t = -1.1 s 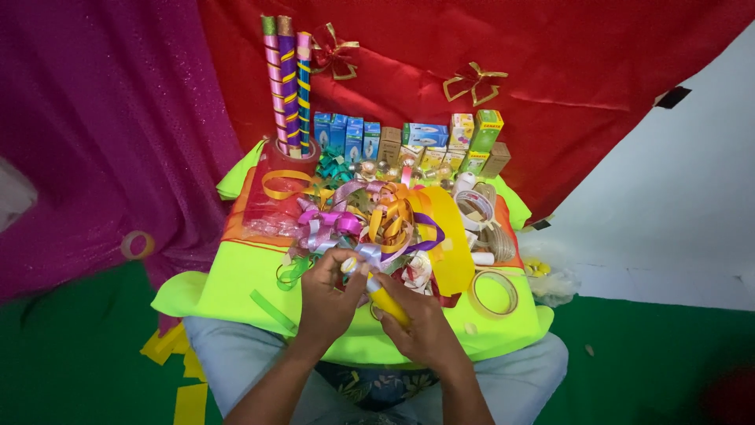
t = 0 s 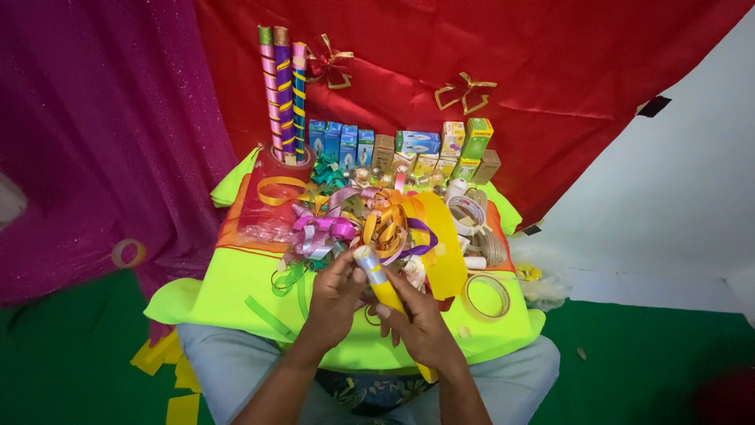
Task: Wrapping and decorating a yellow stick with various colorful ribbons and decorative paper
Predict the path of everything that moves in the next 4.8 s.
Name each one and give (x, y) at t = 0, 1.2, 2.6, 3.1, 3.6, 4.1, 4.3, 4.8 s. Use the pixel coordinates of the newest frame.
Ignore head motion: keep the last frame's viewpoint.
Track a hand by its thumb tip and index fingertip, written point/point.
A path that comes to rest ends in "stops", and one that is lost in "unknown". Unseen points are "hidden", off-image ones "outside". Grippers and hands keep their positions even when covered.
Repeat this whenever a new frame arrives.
yellow stick: (393, 306) (388, 301) (391, 308) (401, 297) (401, 293) (402, 289) (403, 287) (408, 285)
pale silver-blue satin ribbon: (372, 270) (367, 270) (357, 262) (367, 268) (375, 269) (375, 269) (373, 269) (377, 252)
left hand: (365, 272)/(375, 250) (367, 285)/(372, 251) (353, 265)/(355, 235) (358, 273)/(363, 279) (374, 274)/(381, 271) (369, 278)/(379, 280) (366, 279)/(373, 280) (382, 273)/(386, 274)
right hand: (377, 304)/(375, 264) (380, 298)/(387, 255) (377, 308)/(378, 265) (386, 297)/(395, 254) (382, 288)/(392, 253) (389, 285)/(397, 251) (389, 283)/(397, 251) (385, 275)/(399, 244)

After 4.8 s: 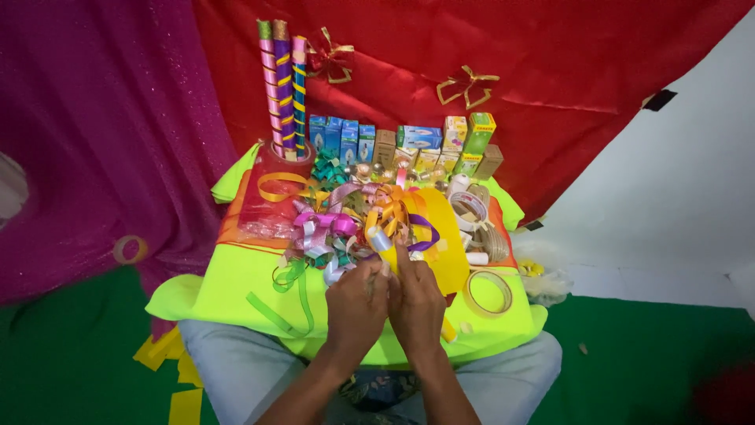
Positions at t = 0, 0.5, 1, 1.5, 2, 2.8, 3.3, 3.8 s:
yellow stick: (409, 282) (403, 279) (403, 276) (405, 265) (402, 264) (405, 262) (403, 257) (387, 268)
pale silver-blue satin ribbon: (379, 249) (385, 276) (371, 269) (361, 251) (357, 252) (355, 256) (351, 251) (348, 241)
left hand: (383, 270)/(387, 271) (387, 274)/(381, 288) (372, 250)/(356, 234) (364, 251)/(365, 236) (366, 254)/(362, 234) (357, 260)/(358, 238) (361, 254)/(355, 231) (364, 262)/(344, 226)
right hand: (387, 272)/(400, 241) (378, 283)/(391, 242) (375, 287)/(385, 249) (395, 273)/(399, 249) (388, 275)/(400, 252) (392, 268)/(397, 252) (389, 264)/(397, 244) (389, 280)/(387, 258)

